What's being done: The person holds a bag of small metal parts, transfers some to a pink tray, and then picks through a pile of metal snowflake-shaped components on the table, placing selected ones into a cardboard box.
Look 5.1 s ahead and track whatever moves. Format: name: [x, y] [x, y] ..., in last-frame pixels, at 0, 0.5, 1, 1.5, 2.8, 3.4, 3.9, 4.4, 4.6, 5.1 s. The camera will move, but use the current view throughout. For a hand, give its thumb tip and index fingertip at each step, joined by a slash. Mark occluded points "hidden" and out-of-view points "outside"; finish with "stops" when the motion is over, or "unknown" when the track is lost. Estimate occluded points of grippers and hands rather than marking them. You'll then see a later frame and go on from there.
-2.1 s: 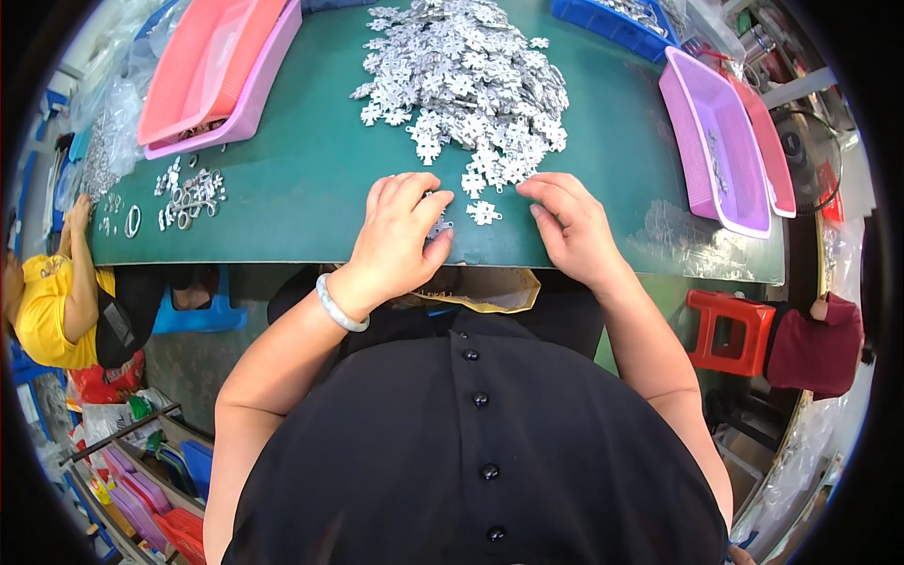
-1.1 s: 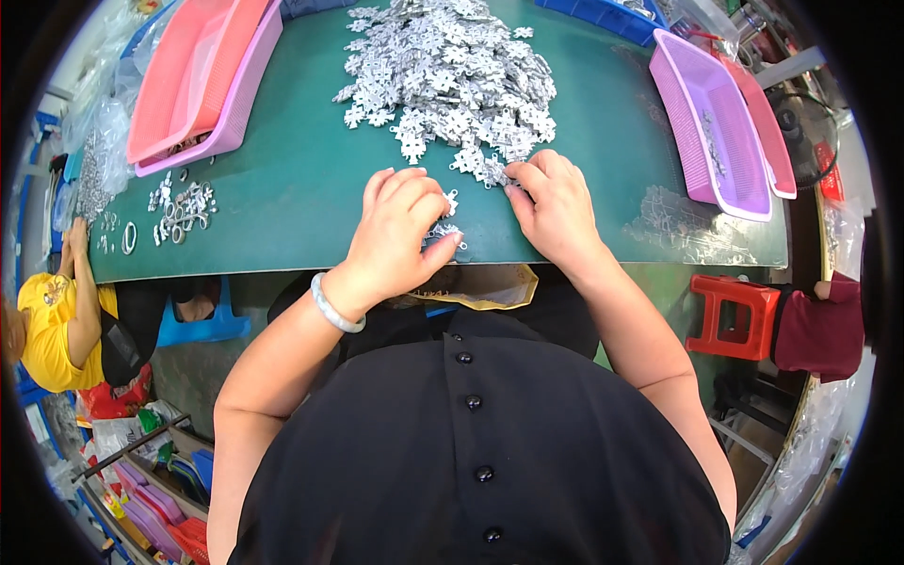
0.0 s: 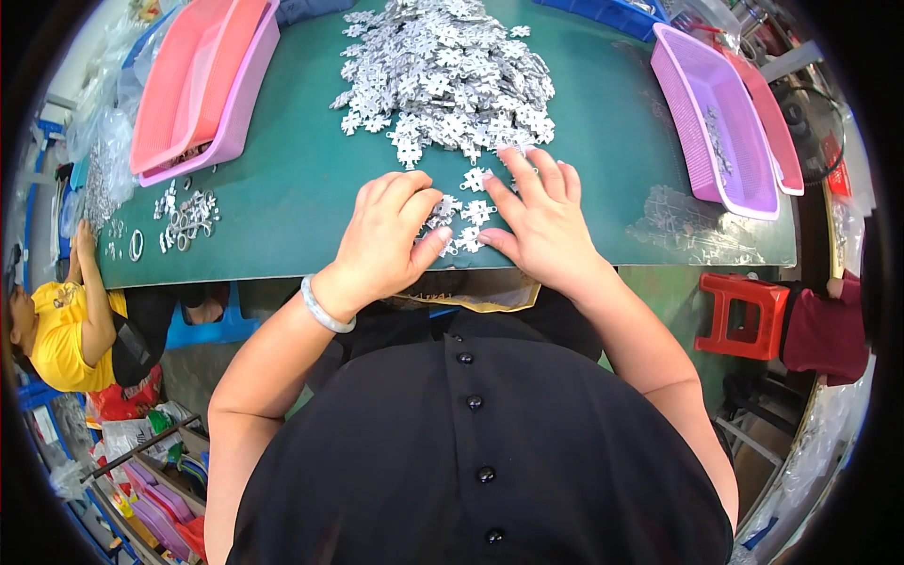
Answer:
yellow-rimmed sack of metal parts: [473, 291] [473, 291] [473, 291] [473, 291] [473, 291] [473, 291] [473, 291] [473, 291] [473, 291] [426, 287]
bunch of metal snowflake pieces: [455, 226] [461, 220] [455, 222] [455, 222] [463, 223] [465, 225] [460, 223] [449, 222] [432, 228] [419, 225]
left hand: [439, 233]/[438, 200] [456, 251]/[458, 197] [469, 251]/[478, 207] [478, 250]/[491, 203] [469, 246]/[476, 203] [471, 178]/[451, 167] [446, 187]/[427, 189] [407, 214]/[396, 199] [377, 244]/[370, 230] [394, 318]/[403, 305]
right hand: [489, 232]/[487, 187] [518, 223]/[510, 192] [525, 195]/[511, 179] [526, 184]/[519, 169] [511, 193]/[506, 169] [508, 183]/[500, 161] [507, 191]/[498, 174] [489, 182]/[489, 164] [485, 217]/[484, 183] [446, 258]/[445, 195]

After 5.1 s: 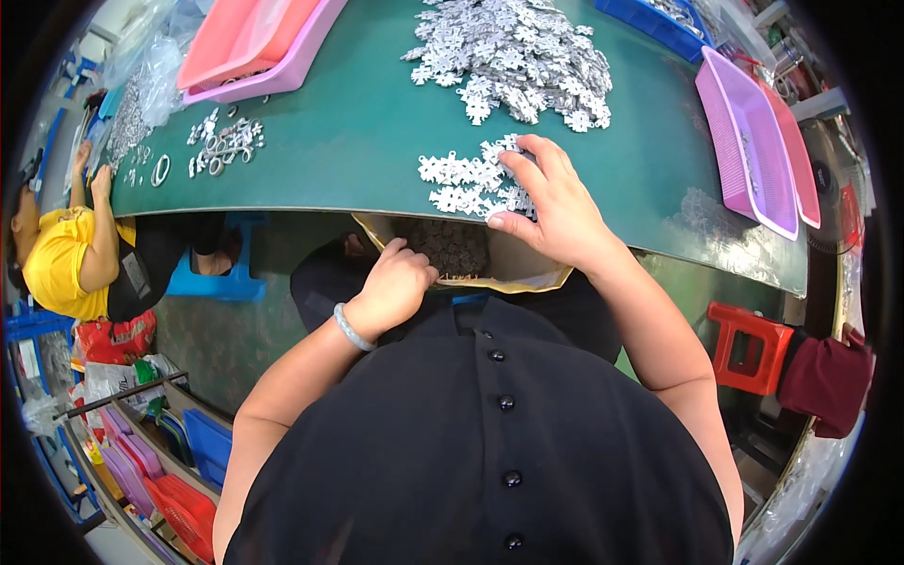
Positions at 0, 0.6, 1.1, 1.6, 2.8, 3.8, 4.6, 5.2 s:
bunch of metal snowflake pieces: [476, 181] [433, 261] hidden hidden hidden hidden hidden hidden
bunch of metal snowflake pieces: hidden hidden [483, 108] [484, 134] [472, 152] stops
left hand: [423, 283]/[434, 271] [414, 298]/[420, 298] [427, 301]/[426, 290] stops
right hand: [496, 220]/[507, 157] [433, 238]/[420, 181] [476, 176]/[472, 134] [509, 176]/[498, 138] [495, 112]/[497, 91] [533, 147]/[539, 126] [526, 162]/[515, 146] [513, 133]/[509, 128]

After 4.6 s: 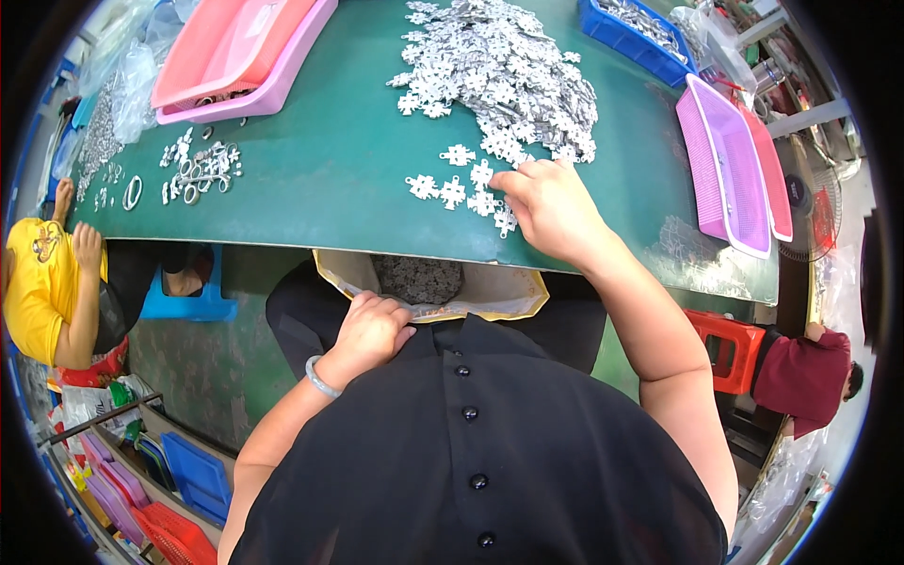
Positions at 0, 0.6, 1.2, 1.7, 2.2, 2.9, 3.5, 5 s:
bunch of metal snowflake pieces: [463, 188] [463, 188] [460, 192] [438, 197] [454, 210] stops
metal snowflake piece: hidden hidden hidden hidden [509, 162] [533, 149] [511, 188] hidden
right hand: [512, 195]/[501, 179] [499, 165]/[495, 160] [486, 236]/[476, 208] [435, 244]/[434, 188] [506, 199]/[515, 172] [539, 154]/[539, 143] [510, 198]/[509, 182] [507, 170]/[499, 136]

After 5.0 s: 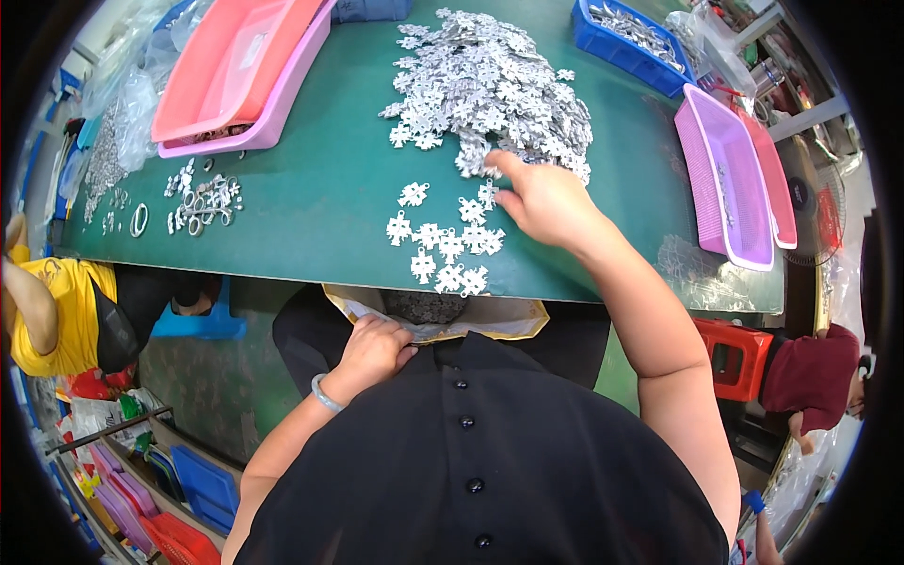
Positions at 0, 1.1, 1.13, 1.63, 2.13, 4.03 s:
right hand: [500, 197]/[491, 163] [507, 243]/[503, 203] [503, 249]/[495, 209] [503, 224]/[492, 202] [511, 210]/[499, 187] [506, 202]/[502, 180]

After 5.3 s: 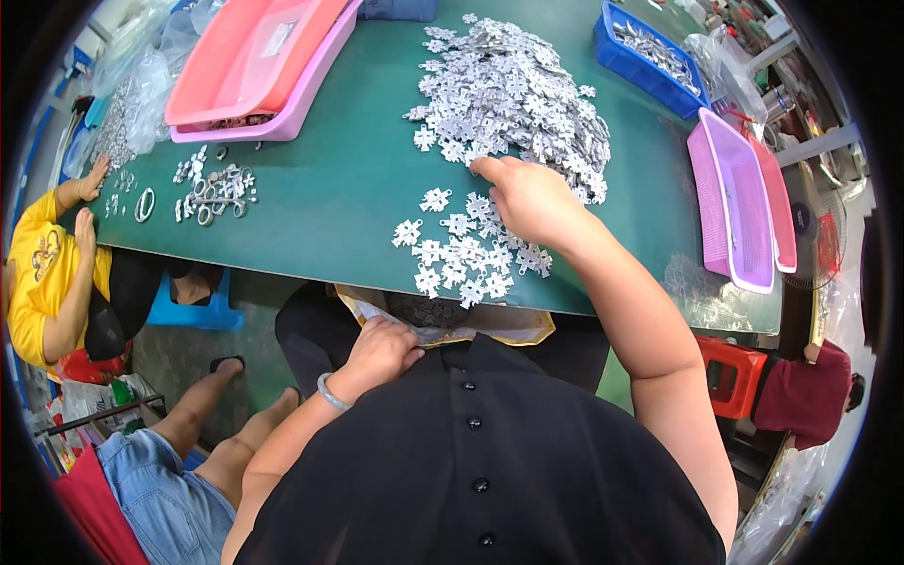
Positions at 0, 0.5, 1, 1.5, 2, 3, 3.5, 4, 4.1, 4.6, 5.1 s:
yellow-rimmed sack of metal parts: [444, 316] [445, 316] [445, 317] [443, 294] [408, 251] [445, 303] [427, 313] [450, 306] [447, 308] [457, 314] [478, 326]
bunch of metal snowflake pieces: [469, 251] [469, 251] [469, 251] [454, 250] [457, 217] [437, 277] hidden hidden hidden hidden hidden
bunch of metal snowflake pieces: hidden hidden hidden hidden hidden hidden hidden [452, 114] [425, 141] [438, 192] [433, 198]
left hand: [418, 354]/[412, 347] [419, 353]/[413, 347] [419, 355]/[413, 347] [425, 348]/[417, 347] [433, 317]/[429, 304] [417, 367]/[412, 358] [417, 366]/[412, 354] [420, 362]/[419, 347] [417, 362]/[416, 344] [418, 346]/[424, 319] [421, 259]/[414, 220]
right hand: [497, 192]/[477, 171] [485, 211]/[487, 190] [503, 184]/[494, 166] [492, 245]/[468, 181] [481, 202]/[457, 167] [411, 265]/[384, 205] [445, 353]/[419, 328] [423, 137]/[429, 89] [405, 165]/[408, 121] [462, 176]/[465, 131] [493, 192]/[492, 187]

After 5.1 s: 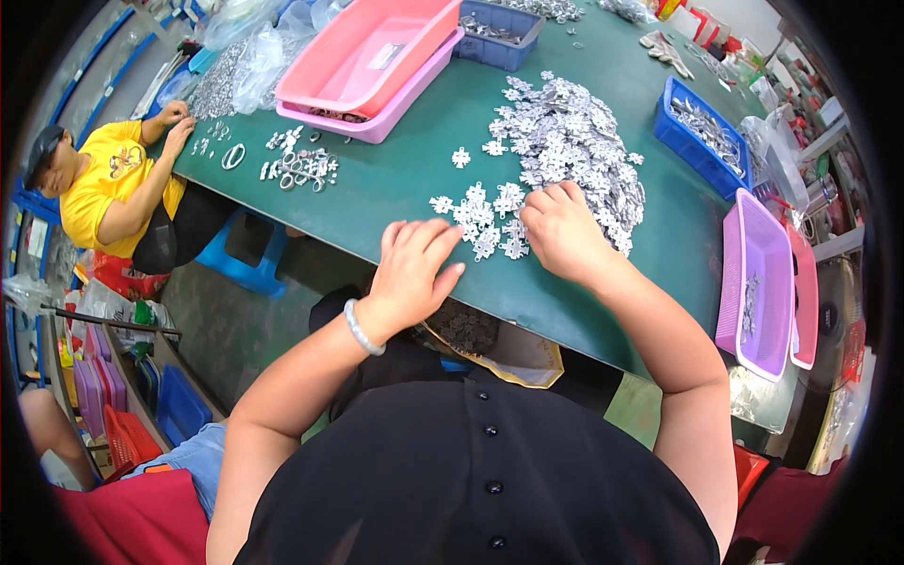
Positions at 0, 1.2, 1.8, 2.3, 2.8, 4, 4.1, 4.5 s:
yellow-rimmed sack of metal parts: [492, 343] [492, 343] [482, 339] [475, 336] [470, 332] stops
bunch of metal snowflake pieces: [484, 219] [484, 219] [484, 219] [484, 219] [484, 219] [478, 237] [475, 240] [472, 270]
left hand: [457, 268]/[459, 233] [448, 270]/[448, 249] [438, 347]/[449, 325] [424, 347]/[430, 342] [423, 350]/[428, 346] stops
right hand: [533, 230]/[533, 224] [528, 273]/[517, 252] [510, 265]/[506, 257] [539, 254]/[520, 237] [483, 274]/[488, 258] [499, 248]/[481, 230] [496, 254]/[477, 237] [501, 229]/[488, 220]

